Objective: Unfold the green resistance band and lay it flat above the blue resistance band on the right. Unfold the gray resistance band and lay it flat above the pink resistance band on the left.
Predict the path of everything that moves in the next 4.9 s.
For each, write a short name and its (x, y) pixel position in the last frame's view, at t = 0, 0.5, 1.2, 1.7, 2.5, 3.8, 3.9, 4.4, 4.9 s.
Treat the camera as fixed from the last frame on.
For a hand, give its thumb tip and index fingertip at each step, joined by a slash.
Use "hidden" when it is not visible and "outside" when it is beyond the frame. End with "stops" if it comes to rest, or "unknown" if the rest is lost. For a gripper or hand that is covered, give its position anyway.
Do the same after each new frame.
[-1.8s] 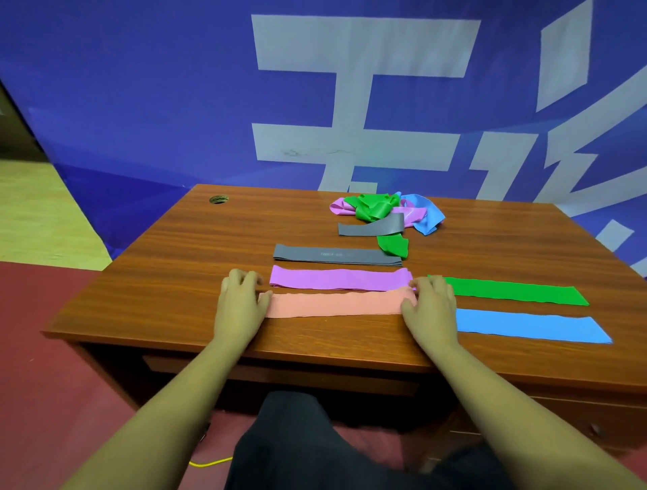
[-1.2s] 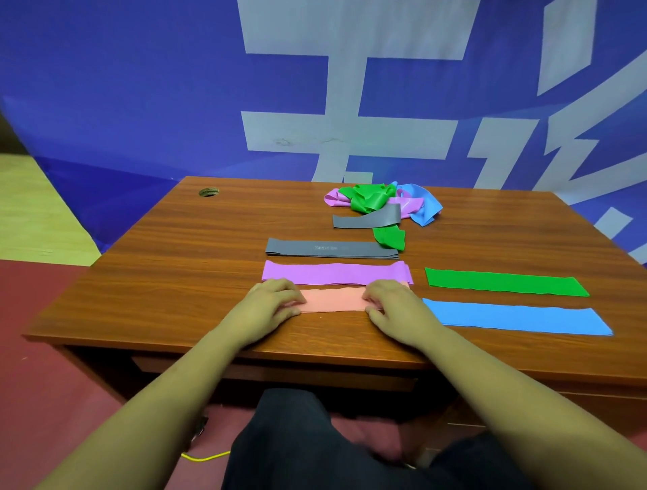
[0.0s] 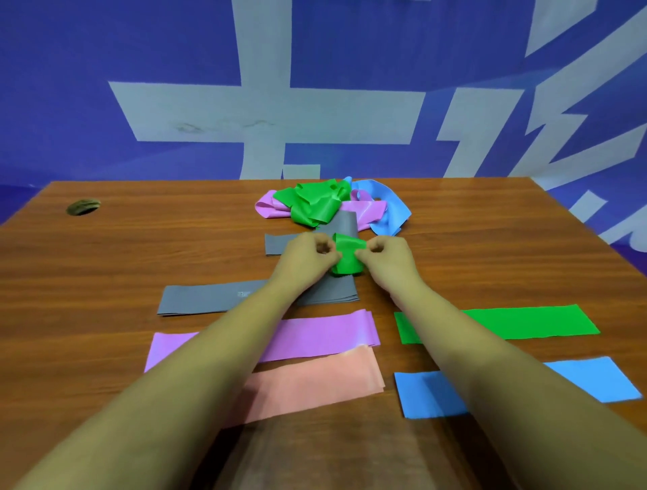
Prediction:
green resistance band: (348, 254) (372, 184) (498, 230) outside outside (564, 363) (566, 361) (600, 370) (498, 412)
gray resistance band: (326, 228) (326, 228) (326, 228) (326, 228) (326, 228) (326, 228) (326, 228) (326, 228) (350, 295)
left hand: (338, 255)/(335, 259) (360, 154)/(362, 150) (520, 35)/(523, 54) (609, 97)/(614, 93) (553, 299)/(560, 293) (400, 321)/(404, 304) (399, 320)/(402, 303) (413, 316)/(408, 312) (344, 282)/(347, 267)
right hand: (361, 255)/(363, 262) (394, 140)/(391, 145) outside/(615, 31) outside/(628, 61) outside (573, 299)/(577, 305) (573, 304)/(576, 310) (586, 309)/(589, 307) (404, 300)/(406, 282)

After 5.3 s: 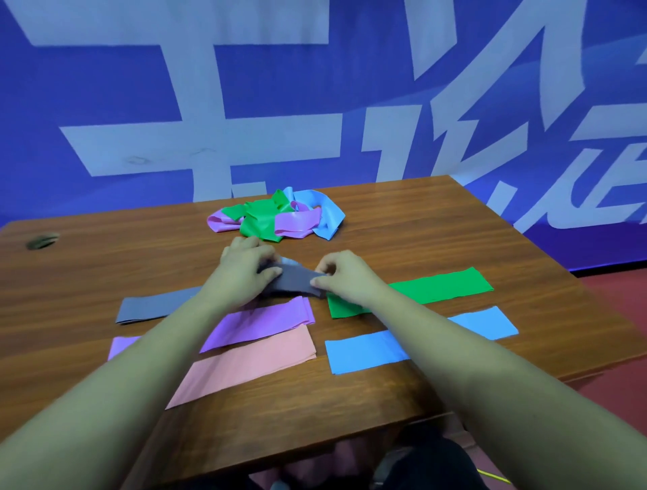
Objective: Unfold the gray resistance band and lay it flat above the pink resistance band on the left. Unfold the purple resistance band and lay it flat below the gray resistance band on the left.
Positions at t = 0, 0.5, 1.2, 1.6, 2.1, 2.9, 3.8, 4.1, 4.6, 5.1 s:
gray resistance band: (293, 278) (269, 170) (187, 277) (194, 282) (204, 296) (207, 296) (216, 294) stops
purple resistance band: (297, 222) (297, 222) (297, 222) (297, 222) (297, 222) (297, 222) (292, 227) (285, 199) (236, 198) (269, 197)
left hand: (278, 269)/(277, 264) (253, 169)/(248, 173) (167, 308)/(148, 321) (119, 307)/(127, 307) (131, 301)/(125, 298) (118, 297)/(120, 289) (264, 239)/(265, 227) (250, 227)/(253, 214) (222, 154)/(232, 152) (250, 149)/(246, 153)
right hand: (313, 282)/(318, 283) (304, 160)/(309, 163) (288, 184)/(290, 187) (291, 234)/(294, 241) (286, 265)/(286, 269) (281, 262)/(286, 255) (302, 219)/(298, 210) (290, 184)/(289, 185) (251, 100)/(255, 100) (233, 94)/(249, 100)

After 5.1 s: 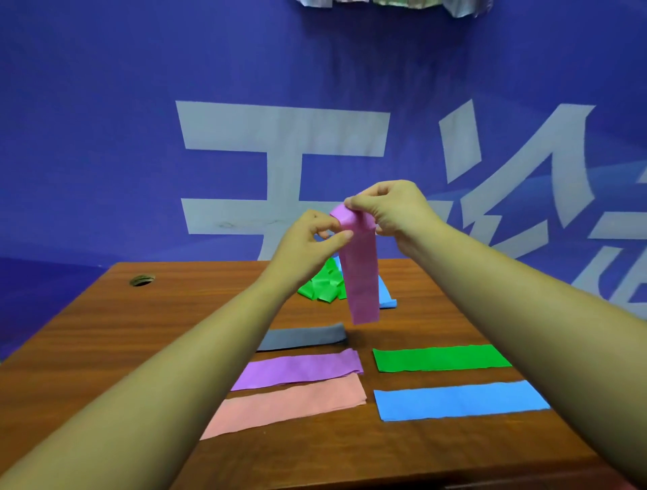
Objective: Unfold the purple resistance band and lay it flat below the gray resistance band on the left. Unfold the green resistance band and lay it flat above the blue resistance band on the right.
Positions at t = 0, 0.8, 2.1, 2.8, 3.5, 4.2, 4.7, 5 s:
purple resistance band: (360, 265) (337, 270) (306, 309) (273, 373) (279, 370) (288, 369) stops
green resistance band: (326, 282) (326, 282) (326, 282) (326, 282) (326, 282) (326, 282) (321, 273) (324, 250)
left hand: (350, 233)/(346, 235) (325, 213)/(330, 206) (244, 355)/(253, 354) (198, 373)/(197, 370) (207, 361)/(208, 360) (305, 298)/(307, 288) (297, 298)/(297, 295) (313, 265)/(316, 264)
right hand: (345, 201)/(355, 205) (336, 208)/(335, 209) (377, 255)/(372, 257) (348, 355)/(349, 360) (348, 349)/(347, 349) (336, 296)/(341, 291) (336, 270)/(338, 272) (334, 224)/(334, 226)

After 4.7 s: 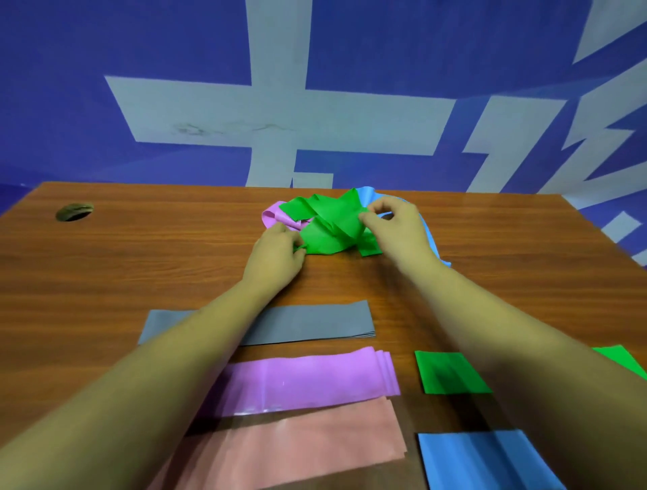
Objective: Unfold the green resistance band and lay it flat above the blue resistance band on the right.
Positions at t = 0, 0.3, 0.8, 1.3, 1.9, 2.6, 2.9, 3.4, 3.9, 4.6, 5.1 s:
green resistance band: (339, 222) (353, 194) (585, 325) (594, 376) (432, 391) outside outside outside outside (585, 414) (551, 390)
left hand: (300, 252)/(300, 247) (327, 214)/(332, 211) (472, 161)/(480, 183) (528, 84)/(613, 73) (389, 119)/(395, 253) (519, 260)/(531, 230) (556, 225)/(541, 225) (625, 312)/(548, 270) (542, 447)/(536, 410) (438, 366)/(434, 345) (433, 363)/(432, 344)
right hand: (364, 217)/(367, 220) (376, 135)/(376, 140) outside outside/(599, 46) (484, 225)/(444, 218) (585, 224)/(557, 285) (563, 247)/(544, 244) (615, 192)/(590, 209) outside outside (636, 363)/(643, 368)

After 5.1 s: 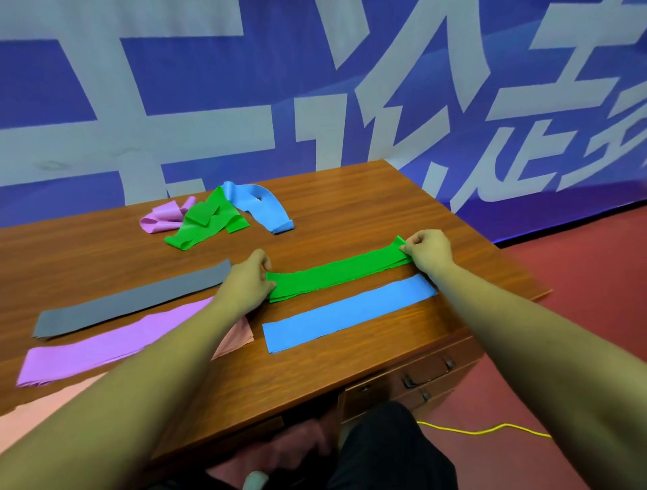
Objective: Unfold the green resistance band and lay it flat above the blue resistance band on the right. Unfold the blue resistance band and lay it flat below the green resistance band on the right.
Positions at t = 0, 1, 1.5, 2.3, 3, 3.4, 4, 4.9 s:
blue resistance band: (261, 205) (261, 205) (259, 185) (270, 212) (319, 273) (342, 305) (349, 312) (344, 315)
left hand: (273, 282)/(267, 269) (278, 226)/(271, 224) (265, 188)/(265, 190) (268, 117)/(275, 120) (292, 308)/(294, 304) (273, 321)/(271, 317) (279, 328)/(282, 322) (169, 252)/(174, 240)
right hand: (402, 247)/(406, 249) (298, 221)/(297, 207) (289, 191)/(287, 189) (274, 99)/(275, 98) (393, 185)/(390, 190) (419, 261)/(425, 267) (421, 277)/(422, 281) (239, 237)/(244, 231)

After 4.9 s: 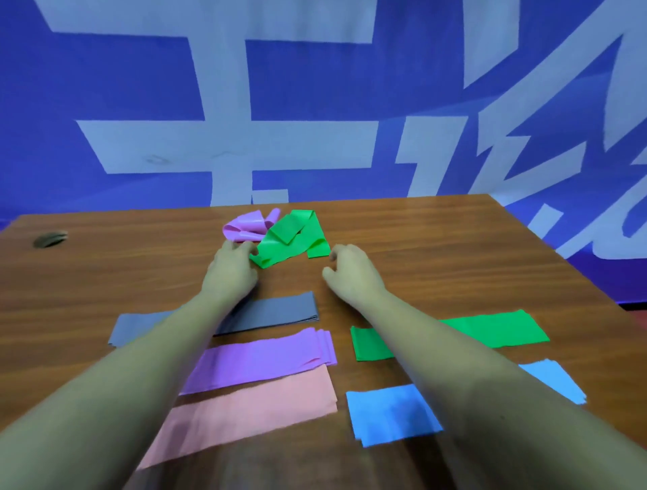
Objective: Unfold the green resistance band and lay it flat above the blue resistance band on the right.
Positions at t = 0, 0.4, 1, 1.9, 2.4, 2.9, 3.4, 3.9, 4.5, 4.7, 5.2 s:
green resistance band: (293, 236) (293, 227) (284, 174) (378, 236) (426, 261) (404, 261) (394, 272) (407, 304) (379, 303) (378, 290) (375, 269)
left hand: (249, 270)/(255, 256) (255, 251)/(255, 251) (269, 145)/(270, 134) (355, 123)/(366, 133) (385, 194)/(377, 206) (377, 195)/(378, 210) (381, 203)/(373, 207) (346, 171)/(349, 186) (376, 196)/(358, 214) (363, 182)/(347, 204) (337, 95)/(337, 111)
right hand: (328, 268)/(332, 261) (269, 259)/(271, 254) (305, 122)/(299, 123) (384, 240)/(365, 238) (421, 187)/(405, 191) (404, 205)/(388, 200) (399, 205)/(391, 205) (397, 218)/(397, 221) (395, 220)/(417, 241) (409, 213)/(397, 232) (405, 273)/(424, 295)

